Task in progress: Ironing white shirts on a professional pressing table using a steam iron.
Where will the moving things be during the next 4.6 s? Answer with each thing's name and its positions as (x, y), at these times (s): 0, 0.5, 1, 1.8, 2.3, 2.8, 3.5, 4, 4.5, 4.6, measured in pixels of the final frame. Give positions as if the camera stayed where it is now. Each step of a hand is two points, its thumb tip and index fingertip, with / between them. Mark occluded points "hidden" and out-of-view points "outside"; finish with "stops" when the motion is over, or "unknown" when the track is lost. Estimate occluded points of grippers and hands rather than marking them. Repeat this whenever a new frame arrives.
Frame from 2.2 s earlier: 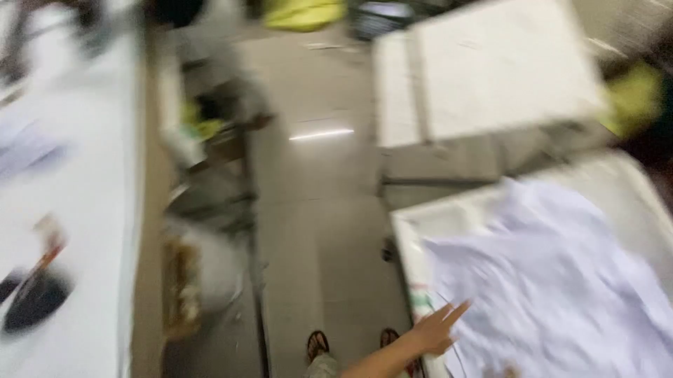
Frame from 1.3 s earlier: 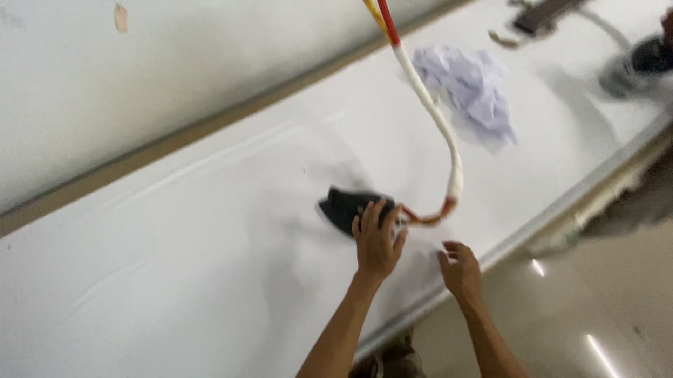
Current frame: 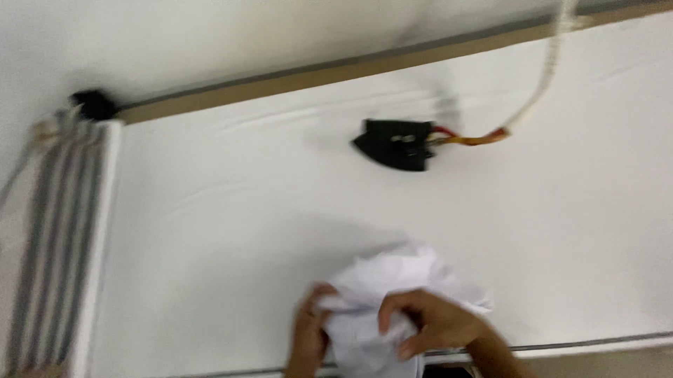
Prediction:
white short-sleeved shirt: (391, 299) (253, 280) (250, 287) (262, 305) (264, 309) (263, 327) (279, 309) (283, 306) (299, 365) outside
left hand: (340, 313)/(332, 297) (283, 314)/(265, 295) (314, 293)/(298, 280) (274, 321)/(274, 311) (278, 327)/(285, 317) (272, 348)/(266, 325) (278, 338)/(290, 329) (318, 335)/(310, 337) outside outside
right hand: (396, 352)/(384, 328) (327, 288)/(341, 248) (315, 278)/(313, 278) (329, 308)/(319, 280) (337, 296)/(328, 292) (327, 312)/(325, 314) (335, 316)/(334, 299) (336, 320)/(354, 315) outside outside

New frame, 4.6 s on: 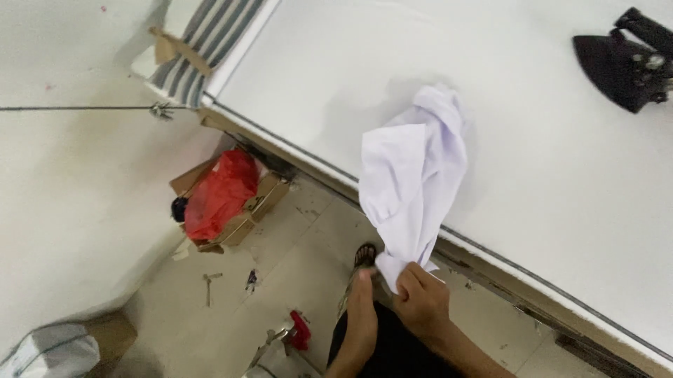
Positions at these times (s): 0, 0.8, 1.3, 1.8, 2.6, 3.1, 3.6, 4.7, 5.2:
black steam iron: (628, 63) (628, 63) (628, 63) (628, 63) (628, 63) (628, 63) (628, 63) (496, 99) (416, 75)
white short-sleeved shirt: (412, 184) (303, 216) (262, 233) (381, 162) (382, 144) (393, 133) (382, 129) (387, 153) (372, 149)
left hand: (364, 269)/(389, 271) (216, 255)/(229, 238) (205, 188)/(217, 194) (394, 100)/(378, 88) (385, 84)/(369, 97) (401, 76)/(383, 62) (490, 147)/(500, 124) (399, 80)/(380, 75) (384, 79)/(374, 68)
right hand: (414, 283)/(412, 295) (257, 235)/(252, 226) (365, 264)/(369, 264) (494, 177)/(511, 182) (455, 170)/(484, 133) (506, 120)/(513, 124) (505, 109)/(510, 108) (482, 86)/(504, 90) (399, 59)/(421, 64)

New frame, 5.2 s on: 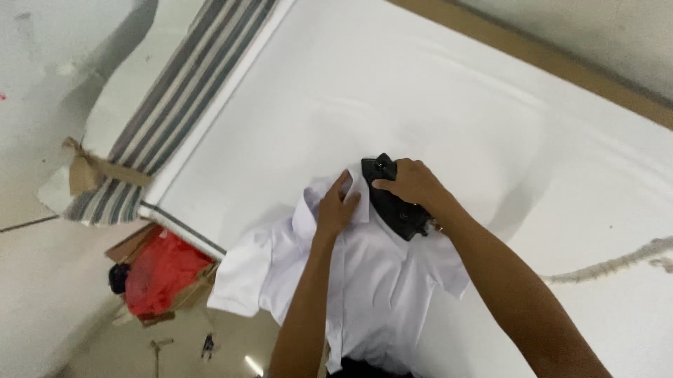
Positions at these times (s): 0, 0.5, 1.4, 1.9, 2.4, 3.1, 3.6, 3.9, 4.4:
black steam iron: (395, 200) (454, 282) (557, 202) (569, 208) (569, 208) (569, 208) (552, 187) (445, 249) (370, 269)
white short-sleeved shirt: (347, 271) (353, 268) (387, 270) (417, 291) outside (460, 319) (458, 306) (456, 310) (472, 317)
left hand: (361, 195)/(349, 175) (356, 188)/(343, 171) (343, 261)/(335, 253) outside/(349, 354) outside (372, 267)/(354, 259) (369, 269)/(355, 245) (370, 284)/(348, 245) (351, 298)/(324, 260)
right hand: (378, 184)/(400, 189) (435, 274)/(456, 275) (569, 193)/(593, 168) (469, 355)/(471, 351) outside (451, 243)/(455, 244) (555, 172)/(568, 183) (425, 230)/(443, 226) (339, 257)/(365, 249)

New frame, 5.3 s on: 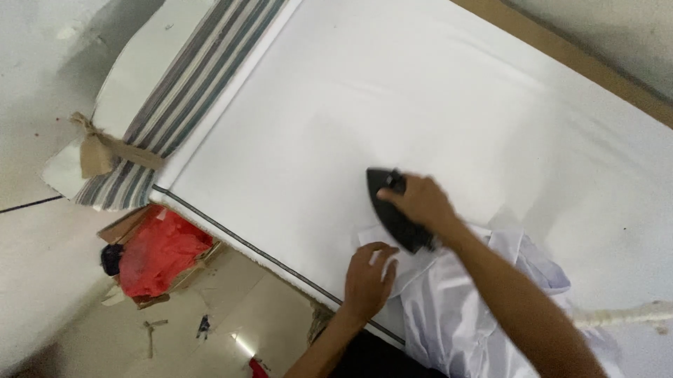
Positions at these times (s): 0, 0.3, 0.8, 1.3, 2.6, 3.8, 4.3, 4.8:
black steam iron: (400, 209) (448, 161) (487, 150) (487, 150) (487, 150) (487, 150) (487, 150) (476, 149)
white short-sleeved shirt: (478, 305) (469, 298) (451, 307) outside (403, 268) (410, 260) (419, 261) (421, 256)
left hand: (394, 261)/(396, 250) (394, 255)/(395, 248) (436, 247)/(426, 241) (254, 346)/(259, 322) (297, 291)/(290, 287) (434, 186)/(435, 175) (443, 196)/(438, 181) (435, 193)/(431, 173)
right hand: (379, 191)/(399, 185) (431, 142)/(451, 145) (567, 348)/(593, 335) outside (459, 374)/outside (466, 204)/(476, 199) (463, 212)/(473, 201) (475, 152)/(509, 121)

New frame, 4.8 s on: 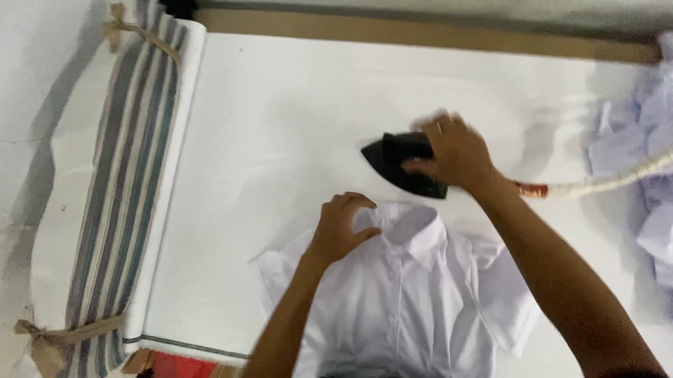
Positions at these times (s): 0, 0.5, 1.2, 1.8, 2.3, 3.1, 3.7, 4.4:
black steam iron: (408, 164) (418, 210) (382, 210) (407, 310) (407, 306) (314, 348) outside outside
white short-sleeved shirt: (397, 294) (398, 309) (398, 309) (385, 295) (380, 313) (386, 309) (398, 302) (410, 318)
left hand: (382, 230)/(374, 208) (386, 237)/(366, 211) (362, 267)/(361, 251) (410, 243)/(396, 233) (346, 231)/(333, 218) (271, 304)/(273, 300) (341, 336)/(327, 315) (525, 315)/(514, 293)
right hand: (405, 171)/(423, 129) (405, 194)/(430, 191) (363, 198)/(391, 194) (393, 305)/(406, 291) (388, 293)/(415, 296) (281, 345)/(300, 329) outside/(485, 373) (522, 375)/(537, 364)

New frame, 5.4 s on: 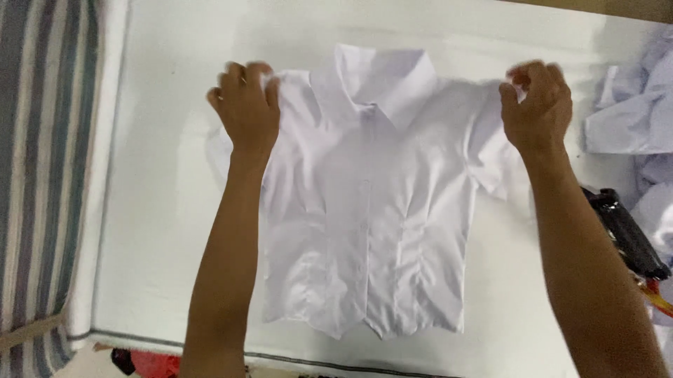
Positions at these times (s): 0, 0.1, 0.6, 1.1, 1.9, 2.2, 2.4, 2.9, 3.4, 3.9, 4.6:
black steam iron: (620, 236) (620, 236) (620, 236) (620, 236) (467, 273) (454, 350) (418, 352) (396, 375) (423, 307) (396, 334) (367, 289)
white short-sleeved shirt: (368, 194) (367, 193) (356, 202) (367, 192) (367, 192) (367, 192) (367, 192) (369, 216) (372, 232) (360, 203) (360, 203)
left hand: (271, 81)/(266, 74) (294, 79)/(278, 49) (471, 195)/(465, 185) (478, 232)/(470, 210) (431, 331)/(415, 303) (388, 347)/(368, 314) (373, 335)/(352, 310) (340, 347)/(338, 332) (355, 319)/(359, 301) (400, 214)/(410, 185) (376, 191)/(374, 154)
right hand: (510, 86)/(513, 76) (504, 98)/(529, 72) (446, 327)/(453, 300) (520, 279)/(516, 264) (436, 244)/(460, 237) (425, 354)/(443, 322) (384, 344)/(410, 323) (350, 346)/(376, 336) (398, 271)/(420, 262) (384, 302)/(405, 306) (352, 257)/(379, 258)

